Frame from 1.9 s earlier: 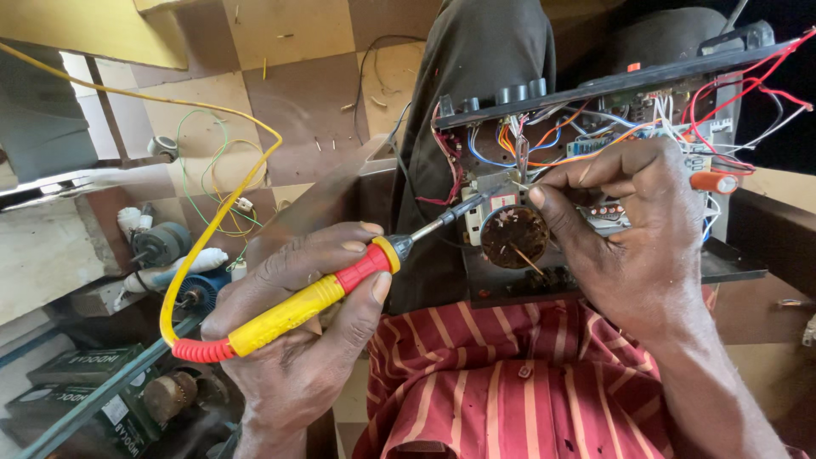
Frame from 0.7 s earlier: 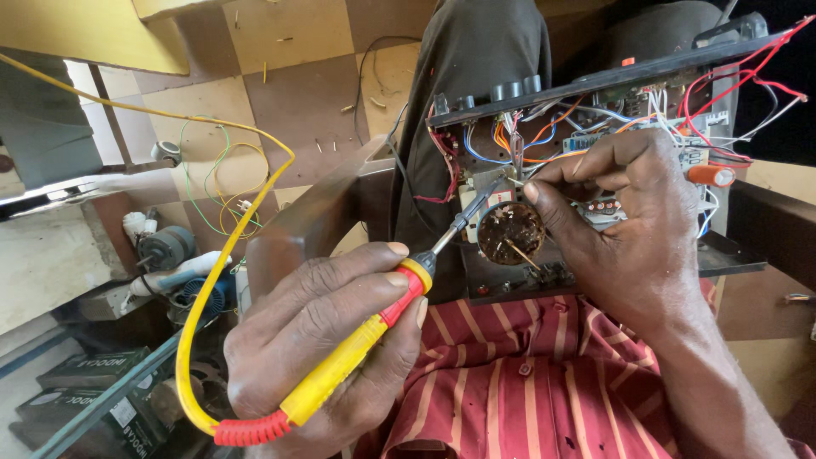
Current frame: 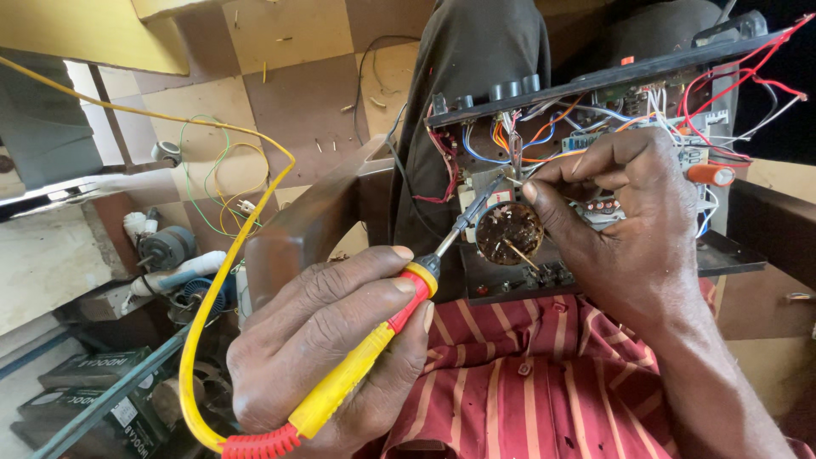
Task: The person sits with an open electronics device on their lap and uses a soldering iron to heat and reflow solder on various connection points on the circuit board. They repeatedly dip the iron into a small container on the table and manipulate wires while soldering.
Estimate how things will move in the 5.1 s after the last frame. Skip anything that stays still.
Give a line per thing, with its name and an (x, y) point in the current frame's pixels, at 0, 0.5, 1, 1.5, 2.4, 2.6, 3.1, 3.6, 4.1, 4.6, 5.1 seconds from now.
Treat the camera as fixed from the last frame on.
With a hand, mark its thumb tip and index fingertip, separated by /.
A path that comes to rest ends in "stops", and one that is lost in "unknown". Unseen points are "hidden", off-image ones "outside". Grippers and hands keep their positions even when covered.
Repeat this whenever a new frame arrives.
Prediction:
yellow and red soldering iron: (388, 328) (374, 313) (288, 276) (283, 254) (297, 247) (295, 247) (292, 243) (291, 240) (260, 234) outside hidden
thin white wire: (518, 184) (516, 184) (515, 171) (490, 147) (560, 133) (550, 131) (525, 129) (522, 133) hidden hidden hidden
left hand: (424, 302)/(399, 275) (411, 291)/(382, 271) (323, 273)/(295, 250) (318, 249)/(295, 226) (322, 244)/(302, 225) (321, 243)/(302, 228) (321, 244)/(304, 223) (325, 240)/(303, 214) (277, 245)/(254, 212) outside unknown
right hand: (535, 189)/(585, 169) (535, 188)/(582, 167) (537, 179)/(588, 158) (516, 155)/(521, 135) (576, 145)/(591, 116) (571, 144)/(582, 111) (539, 140)/(550, 96) (537, 141)/(560, 82) (536, 149)/(566, 87) (519, 121)/(546, 67) (511, 117)/(533, 58)

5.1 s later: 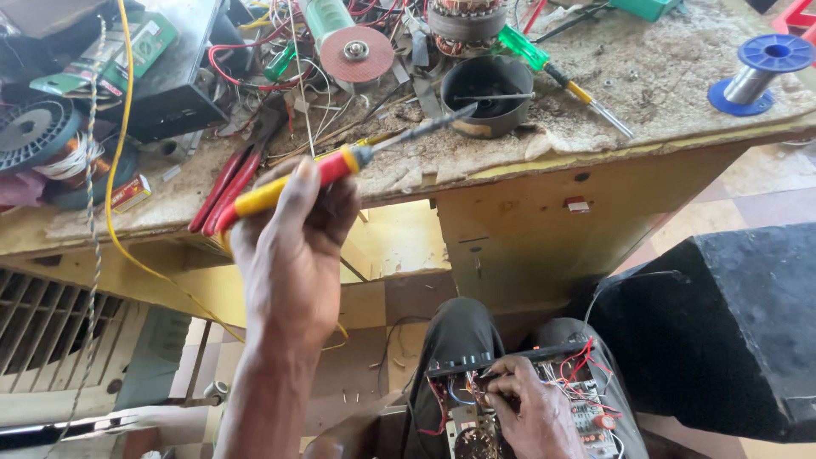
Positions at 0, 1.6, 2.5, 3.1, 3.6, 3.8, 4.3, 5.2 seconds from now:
thin white wire: hidden hidden (478, 399) (470, 408) (458, 410) (456, 409) (470, 411) (453, 409)
left hand: (303, 177)/(306, 166) (468, 168)/(472, 181) (445, 416)/(447, 402) (451, 412)/(456, 400) (429, 417)/(429, 415) (425, 416)/(424, 414) (432, 412)/(433, 416) (415, 417)/(412, 416)
right hand: (490, 397)/(499, 364) (493, 412)/(504, 385) (491, 406)/(504, 381) (492, 412)/(502, 380) (482, 415)/(486, 397) (511, 405)/(514, 390) (546, 444)/(556, 419) (486, 416)/(488, 401)

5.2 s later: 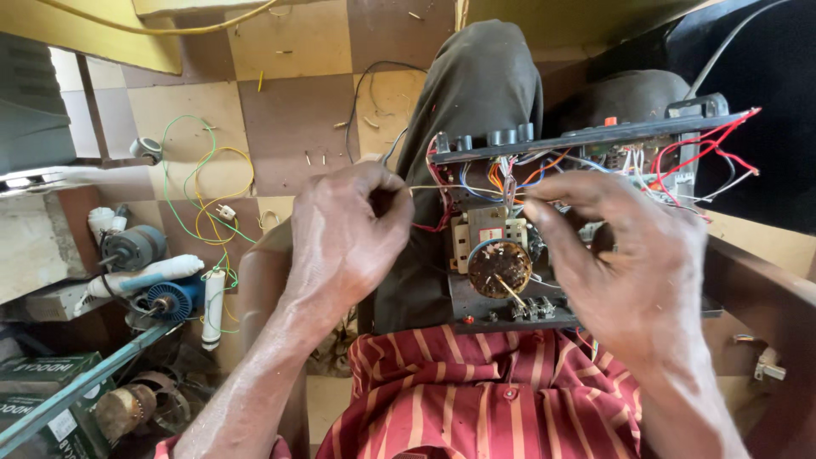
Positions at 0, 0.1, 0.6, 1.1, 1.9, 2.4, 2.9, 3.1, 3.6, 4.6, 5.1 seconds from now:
thin white wire: (465, 187) (482, 188) (465, 184) (459, 183) (453, 177) (471, 175) (476, 174) (474, 177) (460, 172) stops
left hand: (401, 196)/(395, 194) (408, 201)/(407, 195) (452, 183)/(460, 185) (438, 170)/(443, 186) (445, 163)/(454, 173) (445, 166)/(450, 163) (453, 165)/(424, 172) (457, 165)/(451, 172) (446, 166)/(414, 166) (447, 170)/(411, 171) (417, 185)/(388, 184)
right hand: (526, 199)/(537, 177) (510, 207)/(516, 184) (469, 192)/(475, 155) (478, 191)/(506, 160) (463, 183)/(487, 167) (528, 161)/(545, 137) (493, 180)/(533, 136) (488, 182)/(519, 151) (482, 171)/(536, 132) (476, 176)/(529, 119) (480, 175)/(534, 114)

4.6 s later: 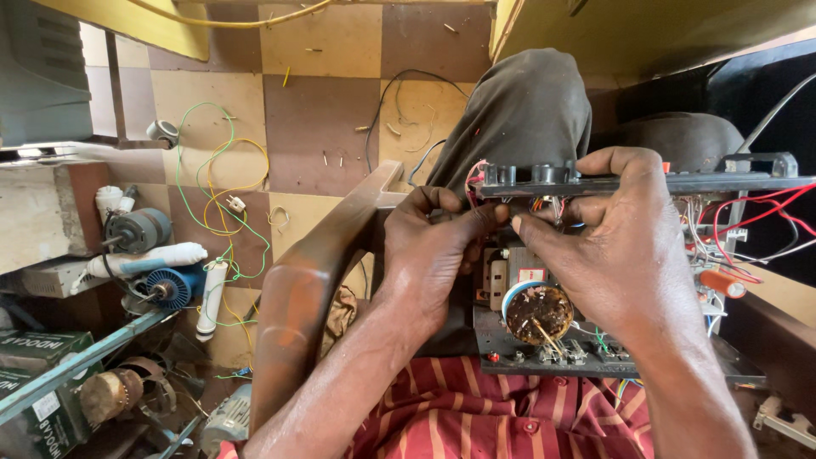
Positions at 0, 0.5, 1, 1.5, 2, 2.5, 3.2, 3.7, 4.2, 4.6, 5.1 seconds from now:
yellow and red soldering iron: hidden hidden hidden hidden hidden hidden (239, 132) (332, 294) (368, 288) (373, 285) (377, 282)
open black electronics chassis: (620, 273) (623, 272) (624, 276) (626, 259) (609, 237) (600, 236) (617, 273) (617, 266) stops
left hand: (498, 210)/(459, 206) (467, 223)/(434, 217) (460, 219)/(431, 216) outside unknown
right hand: (529, 220)/(591, 170) (533, 221)/(597, 164) (533, 220)/(596, 166) (522, 207)/(576, 157) (515, 196)/(573, 136) (515, 202)/(569, 147) (514, 213)/(580, 175) (525, 215)/(580, 170) stops

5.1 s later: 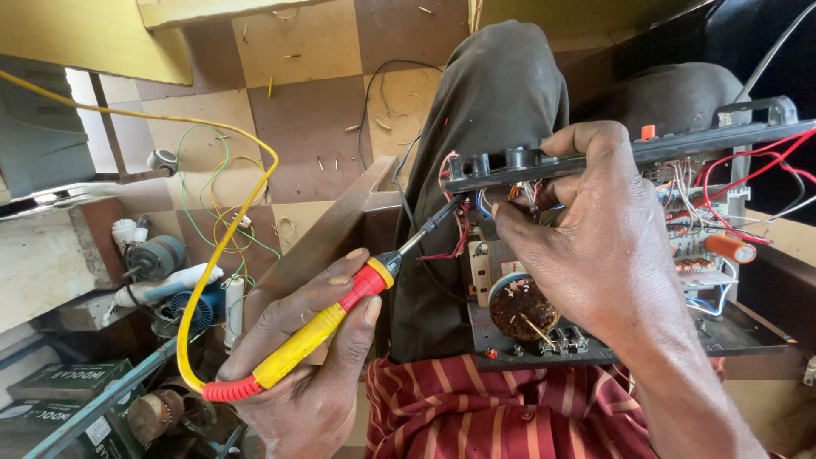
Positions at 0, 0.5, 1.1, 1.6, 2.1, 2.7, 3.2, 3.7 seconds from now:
yellow and red soldering iron: (344, 303) (346, 303) (345, 302) (333, 299) (324, 308) hidden hidden hidden
open black electronics chassis: (615, 246) (616, 247) (615, 246) (617, 245) (620, 242) (666, 259) (647, 215) (669, 230)
left hand: (376, 305)/(351, 280) (376, 304)/(354, 278) (374, 303)/(352, 277) (358, 302)/(335, 278) (341, 319)/(321, 295) unknown
right hand: (504, 210)/(563, 148) (504, 207)/(562, 153) (505, 209)/(564, 150) (503, 209)/(561, 150) (505, 208)/(564, 147) (507, 192)/(561, 130) (497, 175)/(549, 107) (501, 181)/(556, 104)

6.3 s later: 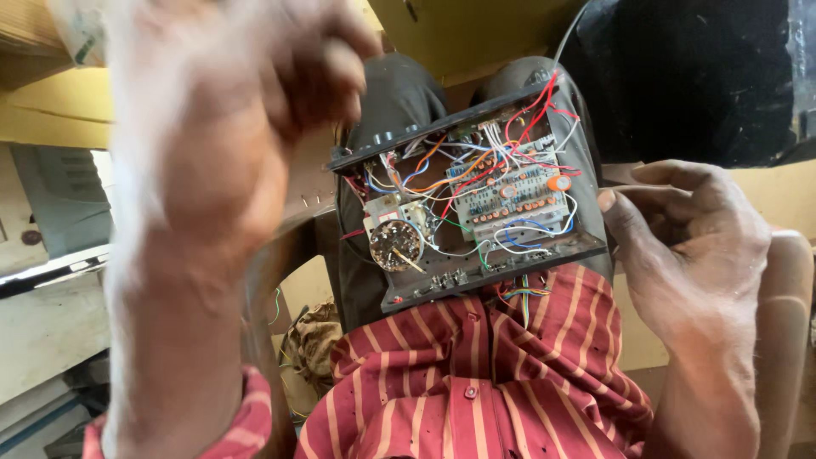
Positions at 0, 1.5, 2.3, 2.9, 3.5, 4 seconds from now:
bundle of multicolored wires: (524, 296) (522, 316) (519, 365) (523, 343) (517, 349) (515, 352)
left hand: outside (502, 331)/(489, 331) (471, 386)/(472, 371) (492, 375)/(486, 328) (519, 357)/(526, 342) (526, 364)/(526, 347)
right hand: (611, 195)/(645, 170) (535, 342)/(544, 323) (562, 350)/(568, 343) (561, 356)/(572, 347) (545, 371)/(553, 348) (539, 355)/(541, 343)

